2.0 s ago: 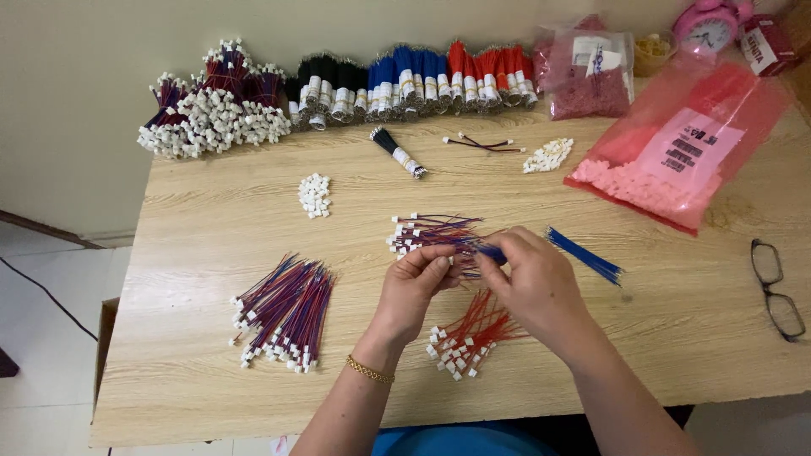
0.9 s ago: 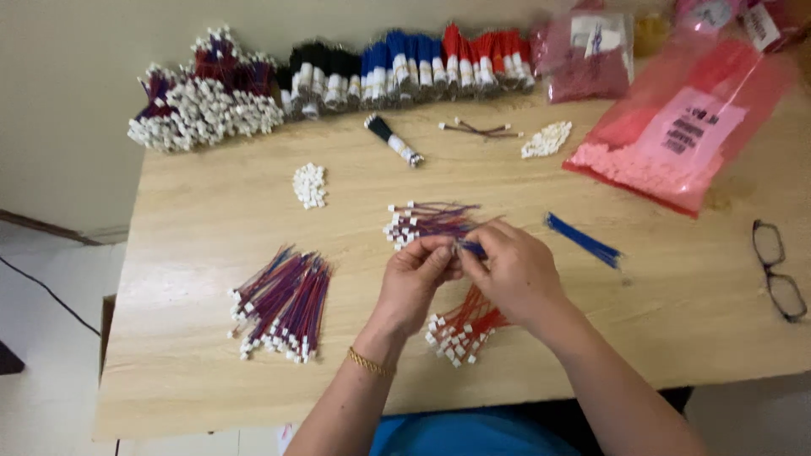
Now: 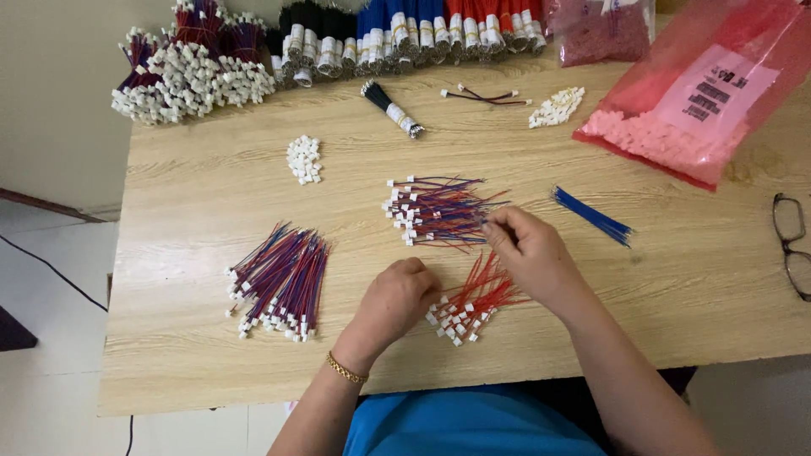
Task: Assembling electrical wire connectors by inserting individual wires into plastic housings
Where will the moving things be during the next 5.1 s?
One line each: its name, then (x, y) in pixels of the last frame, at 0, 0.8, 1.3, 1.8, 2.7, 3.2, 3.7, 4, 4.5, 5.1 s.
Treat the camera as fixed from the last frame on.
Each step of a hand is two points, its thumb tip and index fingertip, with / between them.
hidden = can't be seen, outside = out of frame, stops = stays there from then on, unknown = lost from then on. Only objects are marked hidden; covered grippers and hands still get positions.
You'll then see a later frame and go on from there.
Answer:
small bunch of blue wires: (497, 228) (476, 230) (480, 226) (496, 221) (482, 225) (482, 225) (483, 226) (481, 223) (477, 222) (520, 186)
white connector with red wire: (442, 300) (445, 247) (452, 239) (440, 219) (447, 223) (448, 223) (451, 225) (448, 222) (453, 221) hidden
left hand: (438, 296)/(434, 291) (438, 249)/(444, 239) (451, 233)/(454, 228) (439, 223)/(445, 204) (441, 226)/(446, 208) (439, 226)/(445, 210) (444, 226)/(449, 210) (442, 225)/(446, 210) (445, 227)/(450, 213) (431, 296)/(436, 271)
right hand: (489, 227)/(485, 228) (472, 234)/(466, 234) (468, 236)/(466, 236) (476, 217)/(478, 214) (471, 229)/(475, 224) (472, 228)/(475, 224) (473, 234)/(475, 228) (469, 229)/(472, 226) (461, 230)/(468, 228) (520, 192)/(514, 190)

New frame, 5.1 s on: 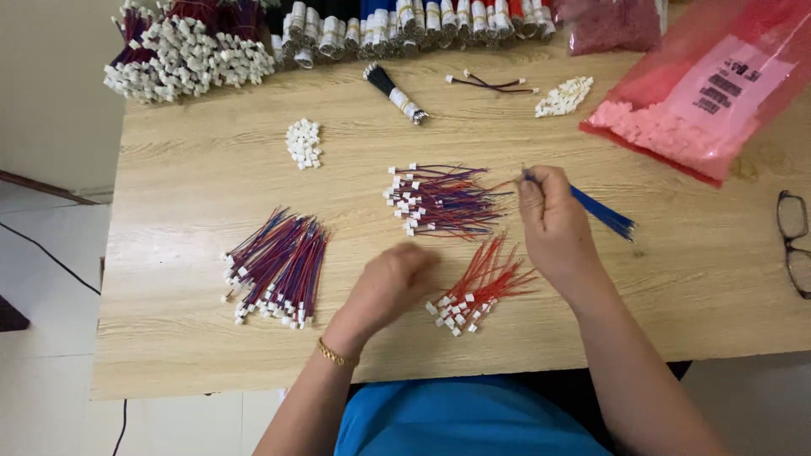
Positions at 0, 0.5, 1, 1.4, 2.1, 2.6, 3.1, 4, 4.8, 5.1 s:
small bunch of blue wires: (530, 179) (480, 225) (478, 229) (483, 221) (485, 228) (483, 226) (481, 224) (479, 226) (479, 224) (489, 223)
white connector with red wire: hidden (443, 251) (461, 230) (462, 227) (452, 224) (453, 225) (453, 222) (454, 222) stops
left hand: (433, 289)/(438, 263) (442, 256)/(448, 247) (461, 233)/(462, 224) (457, 225)/(460, 221) (446, 223)/(456, 215) (447, 225)/(455, 216) (444, 223)/(453, 213) (445, 225)/(452, 216) (447, 224)/(453, 217) (452, 224)/(459, 216)
right hand: (529, 185)/(523, 183) (474, 228)/(473, 222) (473, 237)/(468, 235) (474, 233)/(472, 229) stops

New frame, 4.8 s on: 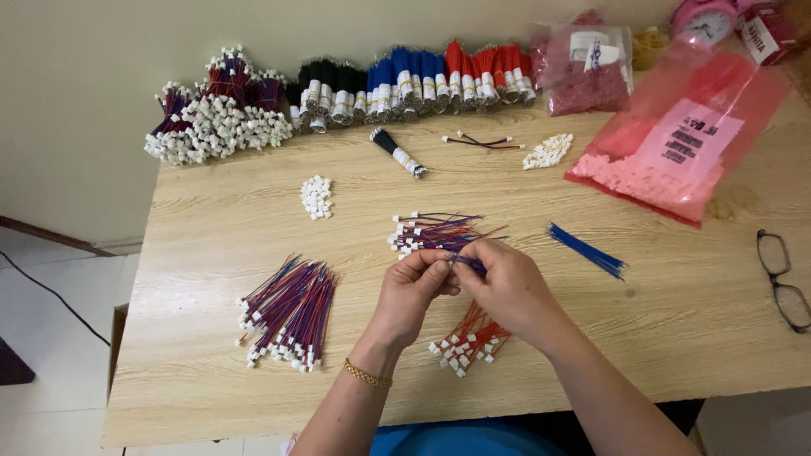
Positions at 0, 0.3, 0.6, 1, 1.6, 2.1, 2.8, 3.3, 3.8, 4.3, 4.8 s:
small bunch of blue wires: (471, 263) (480, 262) (535, 217) (495, 244) (513, 257) (505, 270) (481, 273) (478, 271) (478, 273) (477, 273) (470, 275)
white connector with red wire: (451, 262) (455, 262) (439, 259) (426, 248) hidden hidden hidden hidden hidden hidden hidden
white connector with red wire: hidden hidden hidden hidden hidden (430, 269) (436, 269) (444, 271) (449, 274) stops
left hand: (444, 264)/(449, 258) (448, 264)/(455, 257) (432, 257)/(440, 250) (420, 248)/(427, 241) (427, 276)/(424, 267) (426, 273)/(425, 269) (442, 276)/(436, 260) (439, 272)/(445, 262) (444, 275)/(448, 264) stops
right hand: (457, 267)/(460, 263) (463, 268)/(464, 265) (524, 222)/(515, 225) (488, 247)/(480, 244) (492, 258)/(493, 256) (484, 267)/(481, 260) (469, 274)/(467, 266) (470, 274)/(472, 267) (469, 276)/(472, 268) (470, 278)/(474, 268) (460, 281)/(463, 271)

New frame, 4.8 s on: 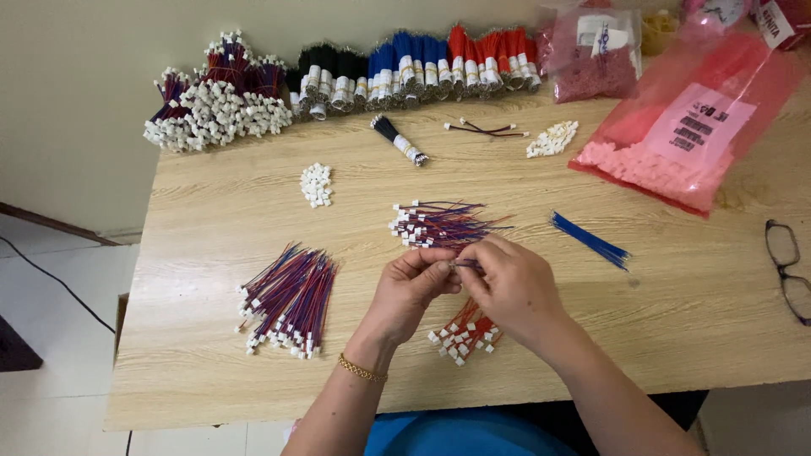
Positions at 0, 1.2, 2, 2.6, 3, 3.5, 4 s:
small bunch of blue wires: (470, 263) (515, 261) (539, 233) (493, 244) (494, 247) (496, 247) (491, 251)
white connector with red wire: hidden (471, 323) (433, 253) (459, 247) (459, 247) (462, 249) (468, 249)
left hand: (447, 265)/(451, 255) (479, 330)/(475, 317) (430, 238)/(431, 235) (454, 242)/(463, 237) (450, 238)/(465, 237) (454, 242)/(466, 239) (457, 247)/(466, 246)
right hand: (460, 269)/(463, 258) (504, 258)/(499, 256) (524, 233)/(525, 231) (480, 246)/(483, 243) (483, 248)/(486, 247) (481, 247)/(488, 249) (474, 248)/(480, 247)

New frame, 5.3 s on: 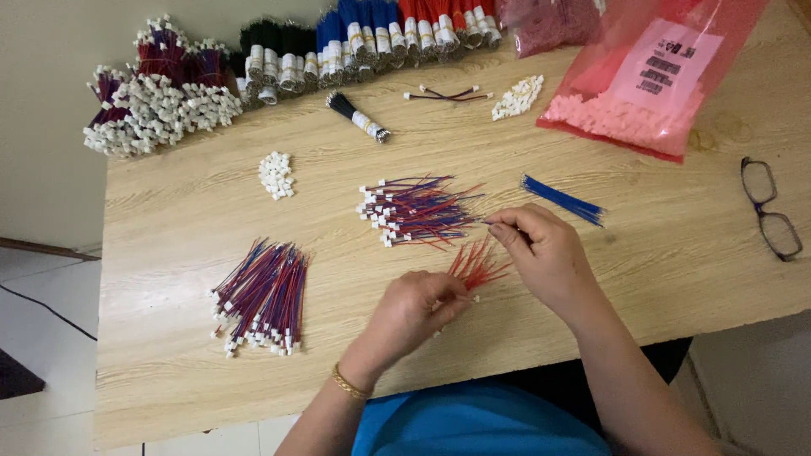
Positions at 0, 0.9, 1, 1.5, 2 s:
small bunch of blue wires: (504, 228) (449, 236) stops
white connector with red wire: (475, 299) (423, 233) (424, 233) (429, 235) (434, 232)
left hand: (466, 305)/(465, 297) (417, 238)/(421, 224) (417, 239)/(421, 225) (421, 240)/(425, 228) (427, 238)/(431, 226)
right hand: (493, 221)/(490, 222) (436, 237)/(439, 238) stops

